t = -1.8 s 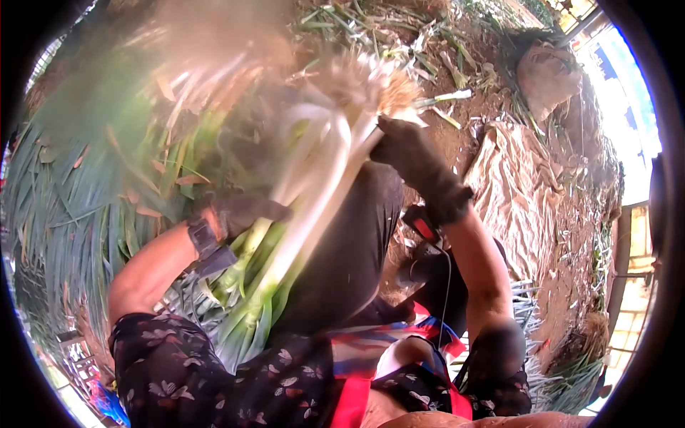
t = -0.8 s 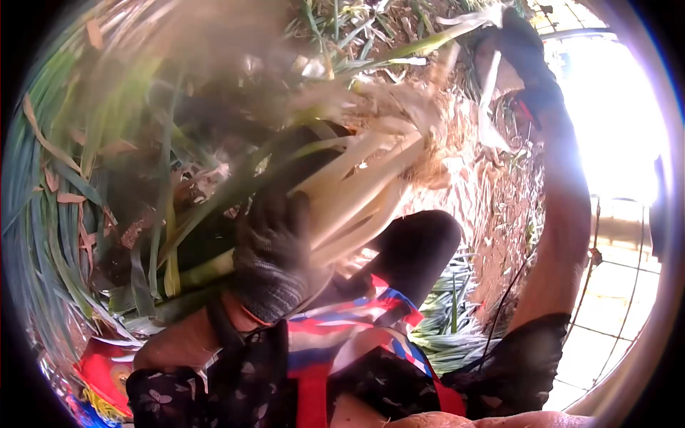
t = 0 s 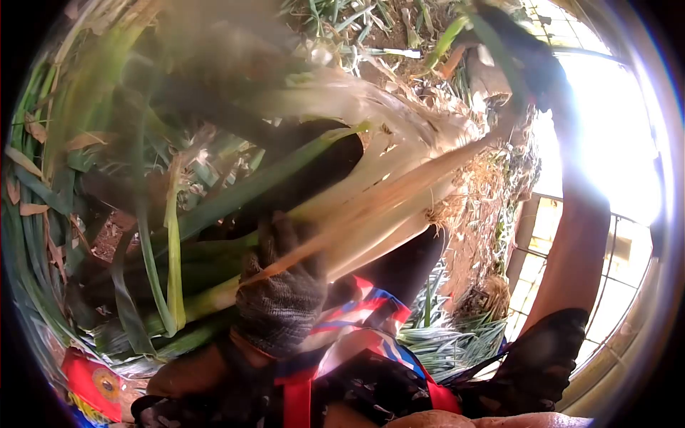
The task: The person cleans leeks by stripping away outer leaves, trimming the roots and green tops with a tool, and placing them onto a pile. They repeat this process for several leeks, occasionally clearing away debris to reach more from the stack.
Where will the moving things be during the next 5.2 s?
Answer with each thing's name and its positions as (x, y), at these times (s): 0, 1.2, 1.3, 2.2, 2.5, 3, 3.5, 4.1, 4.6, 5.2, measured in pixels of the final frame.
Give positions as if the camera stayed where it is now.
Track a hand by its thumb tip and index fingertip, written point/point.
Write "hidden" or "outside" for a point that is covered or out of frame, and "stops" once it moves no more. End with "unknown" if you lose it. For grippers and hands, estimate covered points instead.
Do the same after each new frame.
bunch of peeled leeks: (316, 238) (312, 228) (313, 221) (329, 224) (326, 219) (330, 210) (321, 228) (254, 311) (260, 307) (357, 337)
left hand: (330, 270)/(306, 227) (301, 246)/(294, 225) (305, 242)/(294, 223) (312, 268)/(299, 216) (313, 266)/(298, 215) (338, 242)/(307, 206) (332, 258)/(305, 209) (93, 302)/(95, 282) (231, 404)/(218, 394) (346, 331)/(365, 324)
right hand: (432, 100)/(427, 82) (362, 131)/(356, 120) (374, 104)/(361, 96) (477, 119)/(481, 110) (476, 116)/(481, 107) (466, 136)/(472, 128) (505, 134)/(517, 121) (384, 260)/(364, 216) (396, 269)/(361, 212) (449, 293)/(457, 259)

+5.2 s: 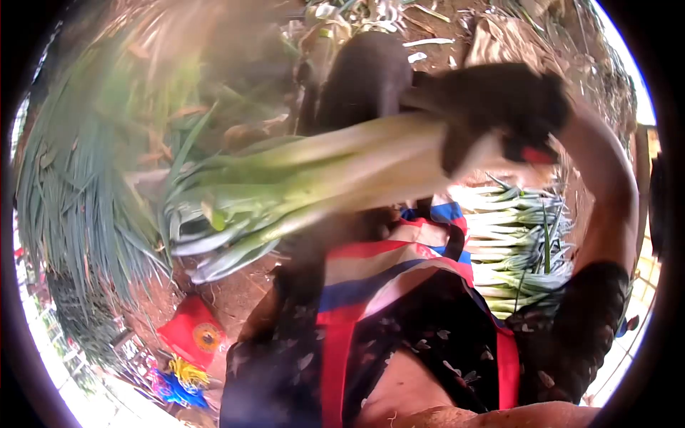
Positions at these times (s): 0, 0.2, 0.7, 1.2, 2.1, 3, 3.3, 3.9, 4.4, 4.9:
bunch of peeled leeks: (337, 171) (344, 192) (450, 202) (513, 256) (490, 353) (495, 344) (493, 350) (493, 341) hidden hidden
curved peeled leek: hidden hidden hidden hidden (531, 333) (523, 291) (518, 290) hidden hidden hidden
left hand: (340, 178)/(375, 182) (327, 183)/(349, 182) (349, 146)/(339, 130) (530, 198)/(523, 177) (487, 236)/(498, 229) (501, 260)/(510, 248) (495, 268)/(497, 261) (462, 322)/(465, 316) (435, 149)/(430, 128) (425, 148)/(416, 129)
right hand: (446, 117)/(429, 74) (524, 158)/(525, 120) (530, 280)/(548, 252) (470, 337)/(495, 288) (475, 353)/(470, 375) (479, 348)/(479, 375) (478, 349)/(479, 375) (486, 336)/(498, 355) (485, 328)/(491, 339) (498, 172)/(460, 157)

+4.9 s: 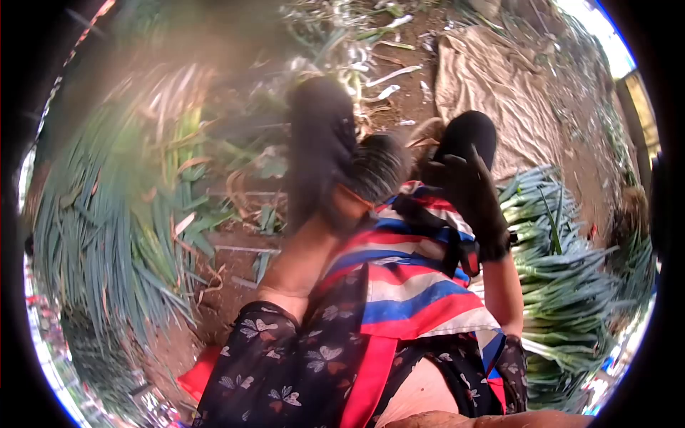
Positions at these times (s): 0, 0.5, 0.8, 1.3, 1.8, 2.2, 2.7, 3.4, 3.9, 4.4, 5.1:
thin nozzle tool with hose: hidden (404, 148) (376, 91) (197, 146) (245, 142) (245, 141) (238, 129) (245, 162) (253, 166) (254, 159) (242, 182)
leek: hidden hidden hidden hidden hidden hidden hidden (213, 137) (226, 125) (232, 132) (214, 170)
left hand: (408, 154)/(397, 140) (253, 310)/(258, 298) (262, 291)/(270, 277) (227, 174)/(230, 167) (113, 126)/(102, 127) (119, 117)/(117, 129) (130, 120)/(113, 131) (224, 159)/(208, 153) (235, 136)/(228, 132) (231, 143)/(224, 146) (202, 176)/(197, 172)
right hand: (474, 153)/(439, 153) (407, 126)/(394, 132) (380, 99)/(372, 104) (215, 152)/(217, 148) (250, 153)/(241, 155) (247, 144)/(238, 156) (232, 147)/(227, 151) (242, 193)/(246, 190) (246, 190)/(246, 167) (251, 187)/(252, 155) (247, 213)/(241, 190)

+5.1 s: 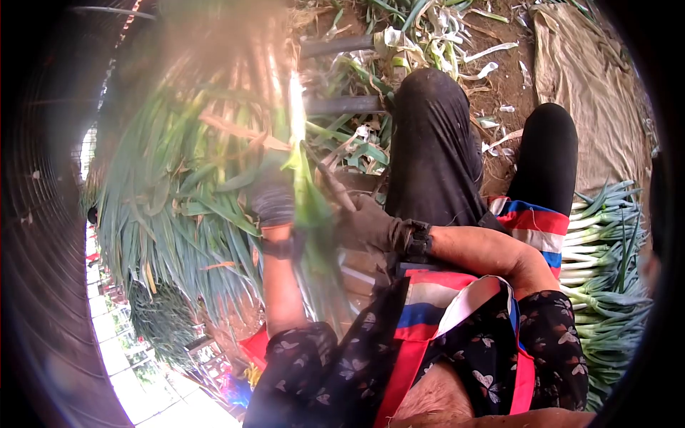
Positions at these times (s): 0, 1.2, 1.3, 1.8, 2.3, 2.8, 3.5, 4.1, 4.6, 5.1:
thin nozzle tool with hose: (335, 187) (306, 100) (308, 90) (331, 149) (346, 176) (346, 175) (385, 138) (332, 187) (355, 163) (337, 194)
leek: (300, 166) (295, 146) (295, 144) (308, 151) (318, 160) (320, 191) (367, 191) (379, 163) stops
leek: hidden hidden hidden hidden hidden hidden hidden (282, 134) (299, 129) (325, 130)
left hand: (286, 174)/(280, 168) (280, 179)/(275, 171) (279, 176)/(274, 168) (302, 190)/(295, 174) (325, 171)/(318, 172) (332, 257)/(329, 242) (366, 234)/(369, 227) (299, 169)/(270, 145) (301, 160)/(294, 159) (296, 121)/(299, 114)
right hand: (341, 225)/(334, 194) (304, 120)/(300, 117) (311, 128)/(302, 128) (332, 186)/(330, 187) (344, 215)/(333, 179) (349, 215)/(350, 210) (368, 186)/(362, 177) (337, 230)/(324, 176) (349, 200)/(351, 198) (349, 230)/(338, 192)

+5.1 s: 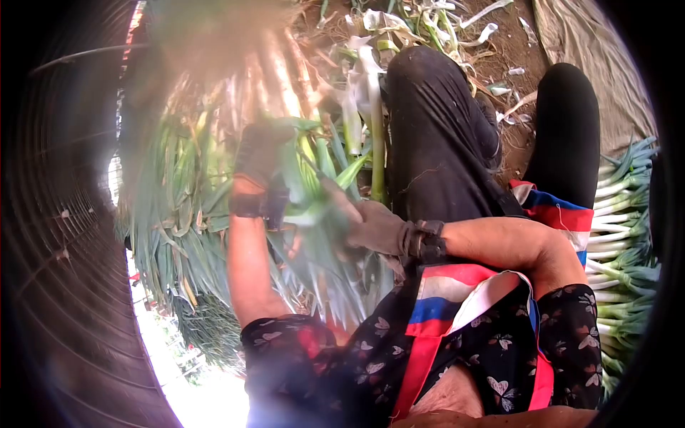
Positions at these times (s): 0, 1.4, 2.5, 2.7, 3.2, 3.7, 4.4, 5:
thin nozzle tool with hose: (337, 198) (345, 160) (338, 176) (355, 153) (343, 179) (344, 169) (355, 160) (351, 175)
leek: (318, 134) (322, 178) (308, 193) (331, 158) (341, 148) stops
leek: hidden hidden hidden hidden (312, 133) (310, 126) (313, 129) (321, 147)
left hand: (286, 132)/(290, 123) (334, 192)/(323, 179) (332, 204)/(326, 186) (348, 160)/(349, 154) (332, 162)/(322, 157) (323, 130)/(313, 135) (289, 102)/(282, 101) (332, 153)/(327, 157)
right hand: (353, 233)/(339, 195) (344, 196)/(350, 200) (336, 215)/(343, 210) (347, 199)/(352, 193) (344, 215)/(352, 218) (348, 207)/(360, 211) (357, 198)/(366, 201) (350, 210)/(358, 213)

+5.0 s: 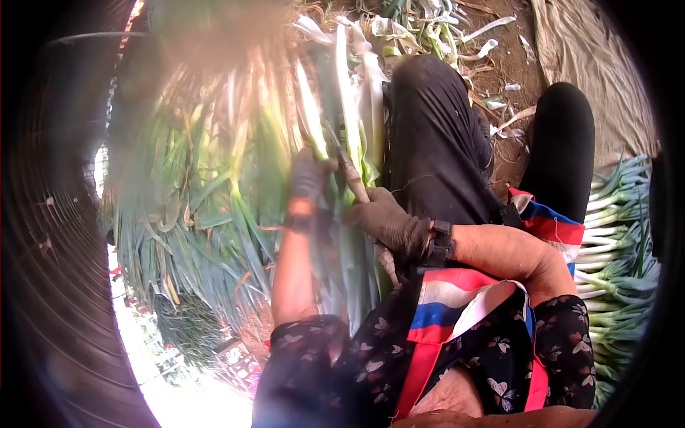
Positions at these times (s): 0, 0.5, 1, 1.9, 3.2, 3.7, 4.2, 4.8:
thin nozzle tool with hose: (352, 177) (318, 141) (317, 127) (350, 180) (326, 137) (315, 161) (321, 182) (318, 184)
leek: (320, 148) (315, 176) (310, 167) (324, 149) (321, 172) (321, 164) stops
leek: hidden hidden hidden hidden (271, 136) (272, 141) (277, 128) (279, 121)
left hand: (329, 155)/(324, 159) (333, 202)/(323, 191) (328, 207)/(319, 188) (332, 166)/(322, 155) (332, 213)/(329, 200) (295, 194)/(285, 182) (285, 146)/(274, 141) (259, 71)/(265, 77)
right hand: (349, 213)/(357, 216) (327, 184)/(318, 177) (315, 157)/(314, 154) (345, 215)/(354, 221) (320, 180)/(315, 176) (312, 193)/(317, 189) (327, 220)/(322, 199) (330, 221)/(320, 206)

